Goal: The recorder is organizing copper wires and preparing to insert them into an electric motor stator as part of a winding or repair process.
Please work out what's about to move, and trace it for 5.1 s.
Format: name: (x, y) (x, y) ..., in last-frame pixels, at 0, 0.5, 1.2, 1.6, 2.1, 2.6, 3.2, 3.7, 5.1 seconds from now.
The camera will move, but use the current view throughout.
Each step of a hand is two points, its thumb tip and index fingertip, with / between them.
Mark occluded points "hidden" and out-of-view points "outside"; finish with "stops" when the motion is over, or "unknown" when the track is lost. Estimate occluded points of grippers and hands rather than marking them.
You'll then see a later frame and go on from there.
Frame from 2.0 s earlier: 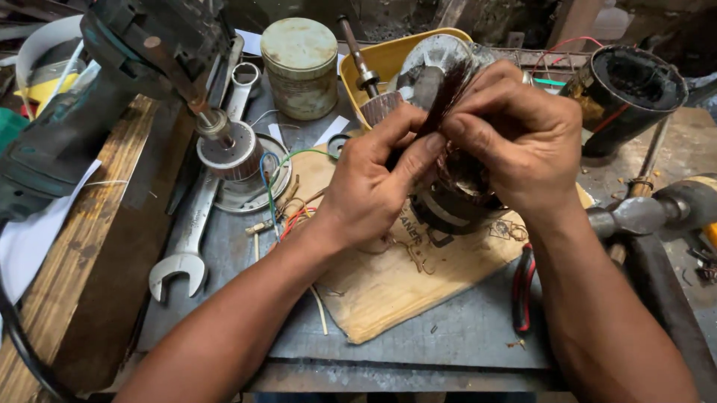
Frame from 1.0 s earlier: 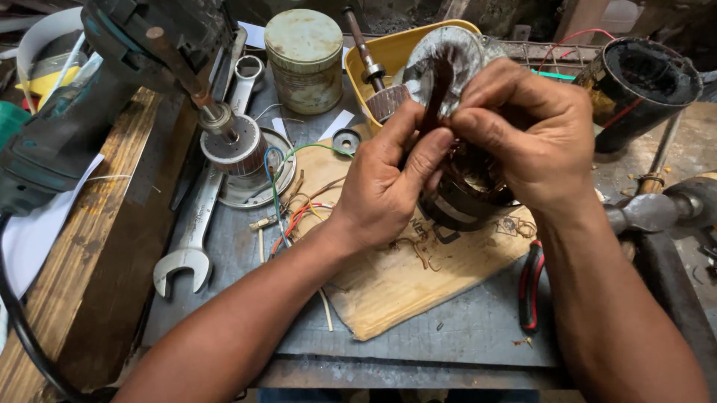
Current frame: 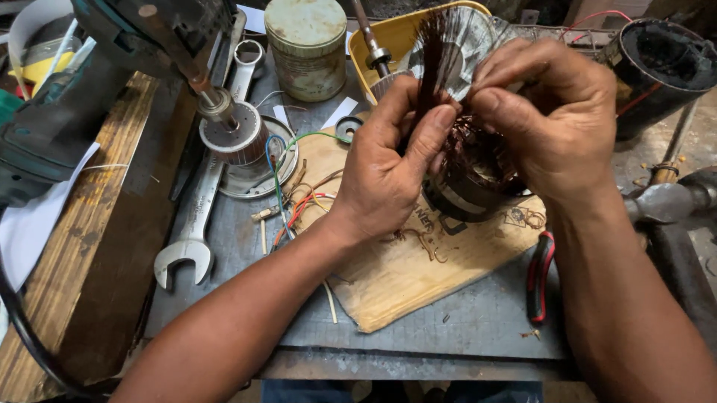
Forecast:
bundle of dark copper wires: (426, 98) (395, 85) (379, 73) (378, 73) (394, 83) (405, 84) (397, 88) (397, 87) (404, 87)
left hand: (448, 122)/(451, 111) (421, 104)/(423, 91) (401, 90)/(407, 79) (401, 89)/(399, 82) (417, 99)/(419, 95) (430, 106)/(431, 97) (422, 104)/(424, 100) (419, 104)/(421, 100) (427, 106)/(430, 104)
right hand: (477, 103)/(494, 90) (460, 72)/(470, 36) (473, 38)/(453, 12) (443, 62)/(441, 41) (455, 68)/(466, 60) (467, 65)/(471, 53) (469, 64)/(473, 60) (461, 70)/(467, 59) (457, 77)/(467, 65)

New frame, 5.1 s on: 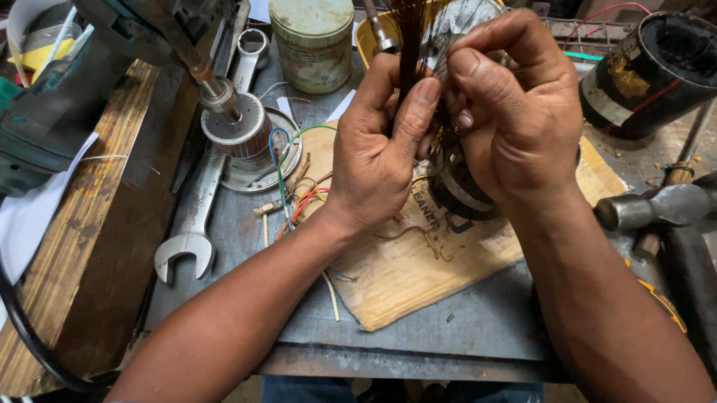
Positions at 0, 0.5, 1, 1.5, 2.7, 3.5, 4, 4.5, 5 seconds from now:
bundle of dark copper wires: (409, 74) (412, 76) (419, 78) (391, 64) (404, 89) (394, 90) (398, 97) (387, 94) (388, 95)
left hand: (433, 94)/(436, 93) (436, 97)/(439, 91) (440, 102)/(441, 96) (416, 79)/(426, 74) (440, 112)/(432, 97) (438, 111)/(437, 97) (444, 118)/(444, 99) (436, 106)/(438, 98) (438, 108)/(439, 96)
right hand: (466, 63)/(476, 51) (472, 66)/(484, 41) (462, 64)/(477, 51) (464, 68)/(482, 52) (460, 78)/(465, 101) (462, 71)/(468, 115) (459, 70)/(466, 111) (457, 71)/(465, 118) (456, 66)/(470, 119)

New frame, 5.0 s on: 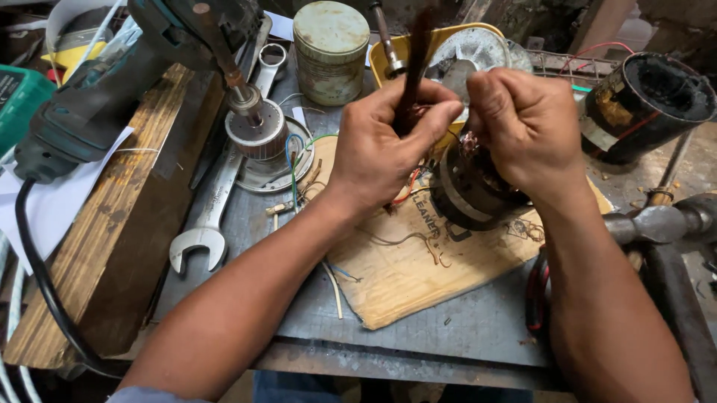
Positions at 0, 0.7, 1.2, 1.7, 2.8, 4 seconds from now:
bundle of dark copper wires: (407, 101) (394, 97) (392, 96) (391, 96) (399, 106) (442, 92)
left hand: (453, 114)/(454, 104) (440, 101)/(443, 99) (439, 98)/(442, 96) (439, 97)/(441, 98) (447, 105)/(449, 103) (449, 109)/(470, 113)
right hand: (471, 78)/(481, 127) (452, 99)/(464, 87) (454, 94)/(465, 85) (454, 103)/(467, 74) (525, 64)/(485, 116) (493, 65)/(494, 90)

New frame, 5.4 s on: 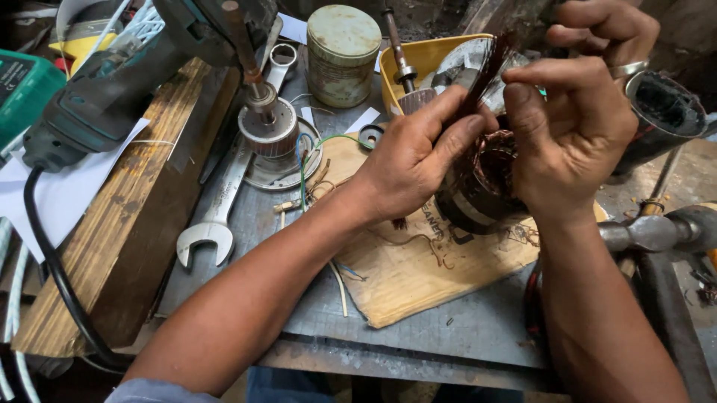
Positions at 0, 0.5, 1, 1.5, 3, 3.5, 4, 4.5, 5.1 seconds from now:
bundle of dark copper wires: (470, 101) (482, 105) (470, 88) (465, 93) (458, 102) (451, 101) stops
left hand: (480, 127)/(491, 121) (476, 125)/(485, 149) (460, 118)/(478, 108) (460, 124)/(461, 108) (463, 119)/(464, 97) (459, 118)/(463, 99) stops
right hand: (504, 86)/(514, 79) (530, 66)/(548, 59) (478, 101)/(489, 103) (479, 100)/(490, 112) (490, 108)/(498, 93) (483, 110)/(495, 101) (486, 109)/(511, 95) (496, 99)/(509, 79) (498, 99)/(509, 78)

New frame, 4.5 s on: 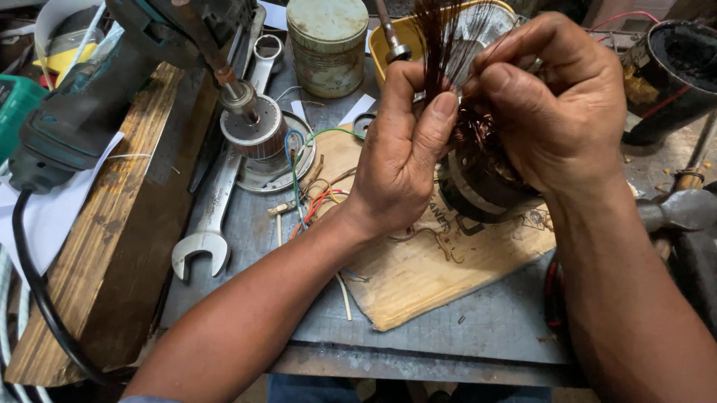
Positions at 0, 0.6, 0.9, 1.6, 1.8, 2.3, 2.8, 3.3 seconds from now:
bundle of dark copper wires: (435, 86) (436, 84) (437, 85) (432, 83) (424, 79) (419, 76) (412, 73) (379, 64)
left hand: (446, 105)/(446, 86) (448, 104)/(448, 85) (448, 105)/(450, 83) (446, 103)/(446, 78) (439, 96)/(441, 78) (431, 92)/(438, 77) (422, 89)/(431, 67) (393, 74)/(398, 60)
right hand: (491, 81)/(504, 57) (492, 81)/(503, 55) (488, 76)/(499, 54) (479, 87)/(491, 63) (479, 106)/(494, 37) (482, 85)/(490, 69) (452, 117)/(443, 106) (456, 76)/(451, 20)

